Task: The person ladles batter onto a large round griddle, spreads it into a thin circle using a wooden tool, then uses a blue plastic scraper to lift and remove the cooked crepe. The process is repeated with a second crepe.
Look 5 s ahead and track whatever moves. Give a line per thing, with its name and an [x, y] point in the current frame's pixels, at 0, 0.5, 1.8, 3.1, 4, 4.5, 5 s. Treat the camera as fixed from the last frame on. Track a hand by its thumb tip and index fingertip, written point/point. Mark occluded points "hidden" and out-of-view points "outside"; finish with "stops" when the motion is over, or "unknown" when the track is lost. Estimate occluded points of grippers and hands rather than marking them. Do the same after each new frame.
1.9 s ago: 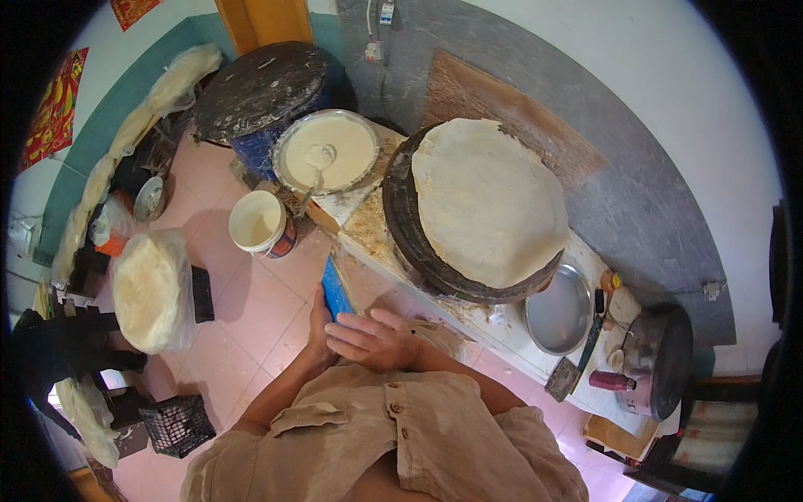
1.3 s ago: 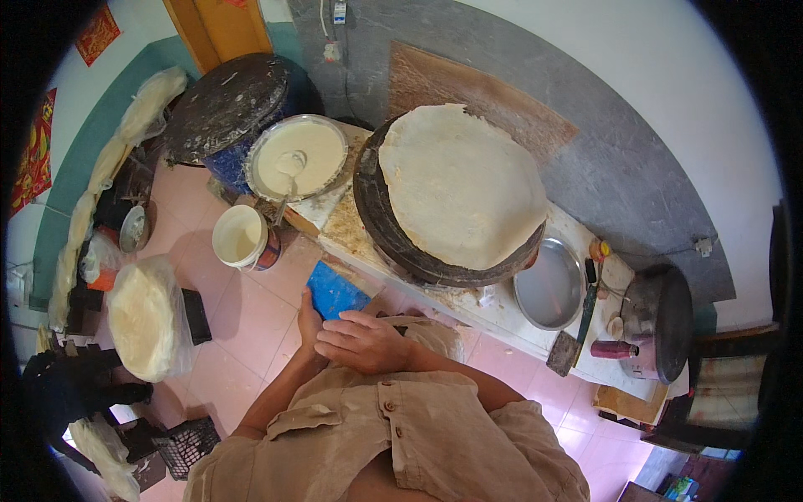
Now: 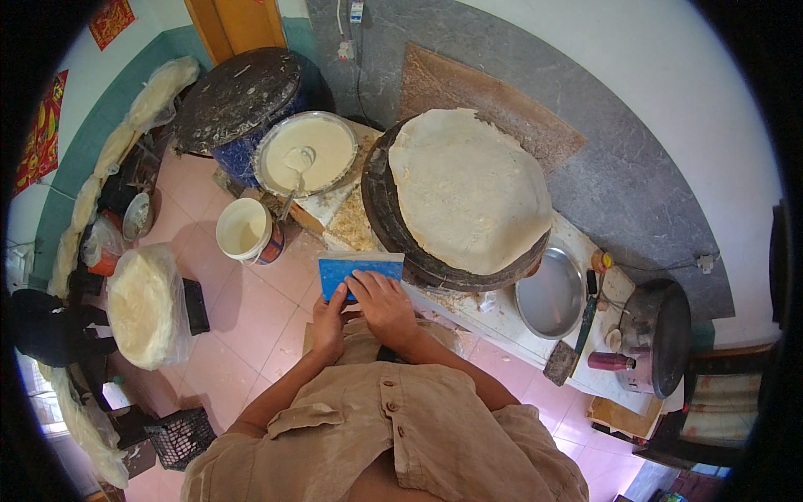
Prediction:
blue plastic scraper: [360, 274] [343, 271] [335, 267] [317, 276] [283, 308] [285, 310] [283, 315]
left hand: [342, 285]/[351, 284] [346, 285]/[355, 282] [318, 294]/[333, 290] [299, 302]/[310, 294] [113, 438]/[107, 441] [151, 445]/[157, 444] [147, 460]/[152, 459]
right hand: [359, 302]/[355, 278] [359, 291]/[350, 273] [348, 268]/[350, 249] [333, 279]/[337, 264] [290, 306]/[290, 294] [292, 305]/[290, 298] [292, 311]/[289, 305]

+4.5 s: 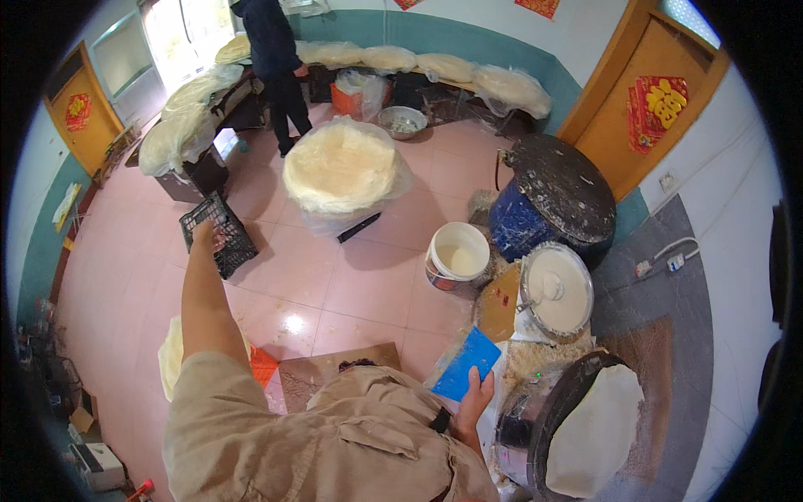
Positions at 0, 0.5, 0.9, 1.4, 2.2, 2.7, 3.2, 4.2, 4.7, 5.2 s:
blue plastic scraper: [464, 364] [456, 362] [457, 363] [449, 363] [454, 371] [452, 370] [456, 372] [459, 376] [464, 380] [480, 393]
left hand: [211, 217]/[215, 224] [190, 212]/[192, 217] [311, 321]/[318, 327] [315, 332]/[311, 323] [338, 345]/[334, 336] [337, 348]/[334, 339] [350, 343]/[348, 333] [340, 216]/[334, 207] [354, 324]/[356, 323] [365, 341]/[359, 341]
right hand: [475, 370]/[476, 363] [466, 369]/[467, 363] [466, 369]/[467, 363] [460, 370]/[460, 365] [463, 376]/[465, 369] [461, 378]/[463, 370] [466, 379]/[469, 368] [468, 382]/[468, 376] [473, 389]/[476, 381] [489, 403]/[491, 395]

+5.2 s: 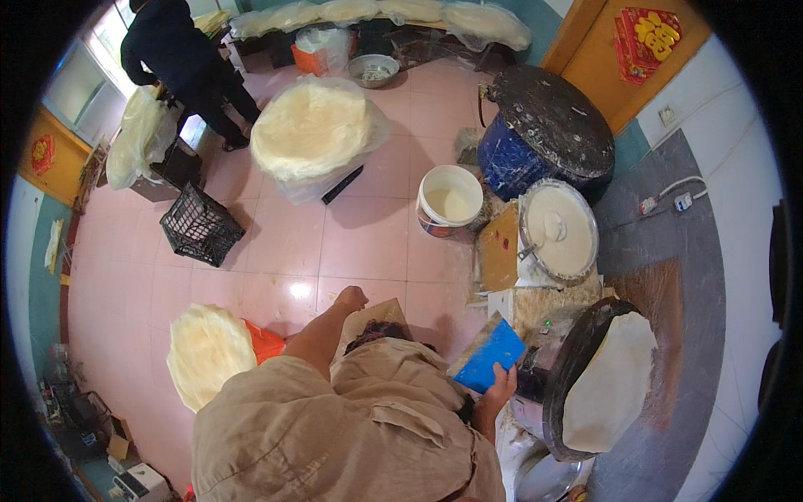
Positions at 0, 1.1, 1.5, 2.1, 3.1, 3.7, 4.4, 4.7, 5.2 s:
blue plastic scraper: [489, 355] [504, 367] [504, 366] [494, 359] [538, 461] [563, 435] [544, 466] [552, 461] [561, 457]
large thin crepe: [610, 383] [610, 383] [610, 383] [610, 383] [610, 383] [614, 389] [634, 393] [641, 396] [656, 401]
left hand: [368, 305]/[362, 306] [372, 322]/[372, 332] [385, 316]/[383, 324] [362, 319]/[361, 327] [507, 363]/[523, 352] [558, 408]/[571, 407] [606, 398]/[609, 395] [622, 398]/[625, 396] [654, 393]/[657, 390]
right hand: [500, 366]/[502, 356] [515, 374]/[516, 364] [515, 374]/[516, 365] [506, 367]/[506, 360] [539, 469]/[541, 466] [567, 442]/[568, 438] [541, 474]/[543, 470] [547, 471]/[549, 468] [556, 466]/[559, 463]

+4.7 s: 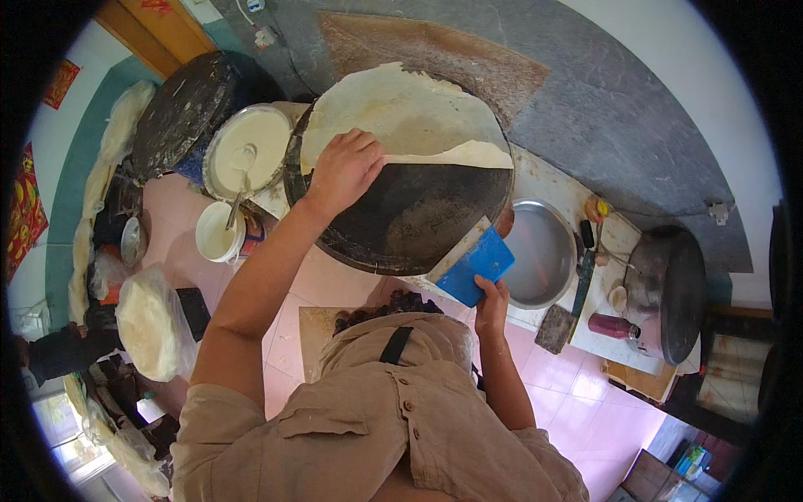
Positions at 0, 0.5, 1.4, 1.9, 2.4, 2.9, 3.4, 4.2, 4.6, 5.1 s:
blue plastic scraper: [473, 264] [470, 252] [490, 193] [393, 202] [186, 396] outside [299, 411] [308, 387] [332, 332] [331, 237]
large thin crepe: [405, 122] [412, 102] [334, 98] [186, 309] [255, 464] outside [319, 457] [293, 483] stops
left hand: [382, 161]/[376, 157] [377, 111]/[371, 105] [206, 63]/[186, 78] [126, 412]/[113, 407] outside/[275, 501] outside outside [334, 464]/[332, 465] [310, 423]/[307, 422] [299, 391]/[300, 395]
right hand: [480, 277]/[483, 268] [477, 266]/[480, 256] [496, 204]/[496, 192] [395, 204]/[395, 188] [187, 400]/[177, 387] outside [292, 413]/[296, 403] [300, 381]/[307, 379] [334, 327]/[330, 322] [358, 234]/[344, 226]

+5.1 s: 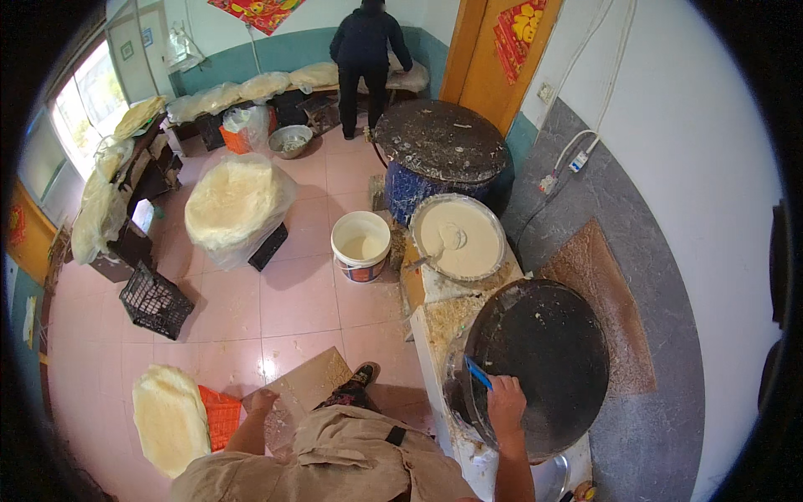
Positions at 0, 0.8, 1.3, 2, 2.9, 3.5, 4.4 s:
blue plastic scraper: [477, 373] [601, 348] [576, 321] [540, 285] [463, 312] [527, 443] outside
left hand: [280, 394]/[276, 395] [312, 328]/[309, 339] [341, 320]/[340, 330] [326, 331]/[325, 341] [327, 319]/[325, 326] [327, 330]/[332, 324] [346, 375]/[351, 373]
right hand: [493, 389]/[494, 377] [587, 370]/[590, 369] [574, 347]/[579, 343] [549, 307]/[553, 302] [482, 329]/[484, 324] [523, 466]/[528, 463] outside

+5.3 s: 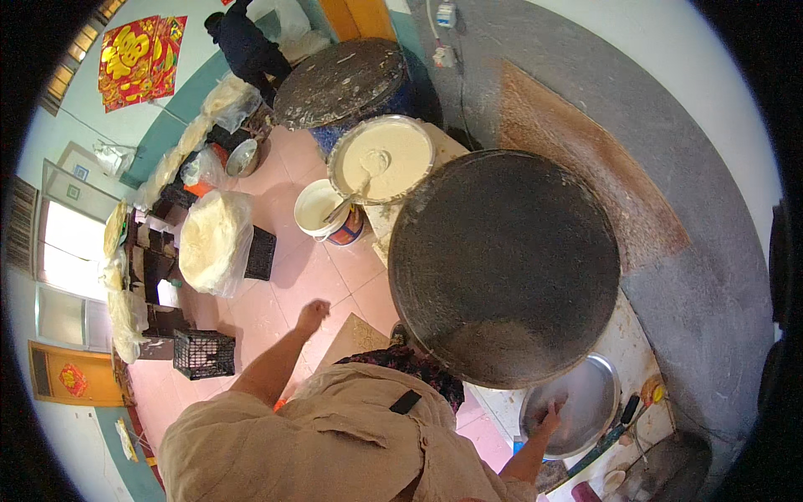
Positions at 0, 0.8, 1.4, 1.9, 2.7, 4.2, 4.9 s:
metal ladle: [361, 179] [373, 172] [375, 142] [399, 154] [359, 145] [356, 136] [373, 161]
wooden batter spreader: [546, 408] [568, 429] [564, 438] [552, 465] [535, 450] [553, 459] [560, 457]
left hand: [328, 303]/[331, 303] [378, 184]/[378, 188] [372, 164]/[371, 149] [395, 177]/[398, 160] [344, 170]/[350, 154] [336, 179]/[342, 166] [363, 194]/[364, 180]
right hand: [553, 402]/[556, 401] [574, 428]/[578, 437] [567, 428]/[571, 440] [557, 453]/[560, 456] [536, 442]/[543, 447] [564, 444]/[573, 453] [572, 446]/[576, 455]

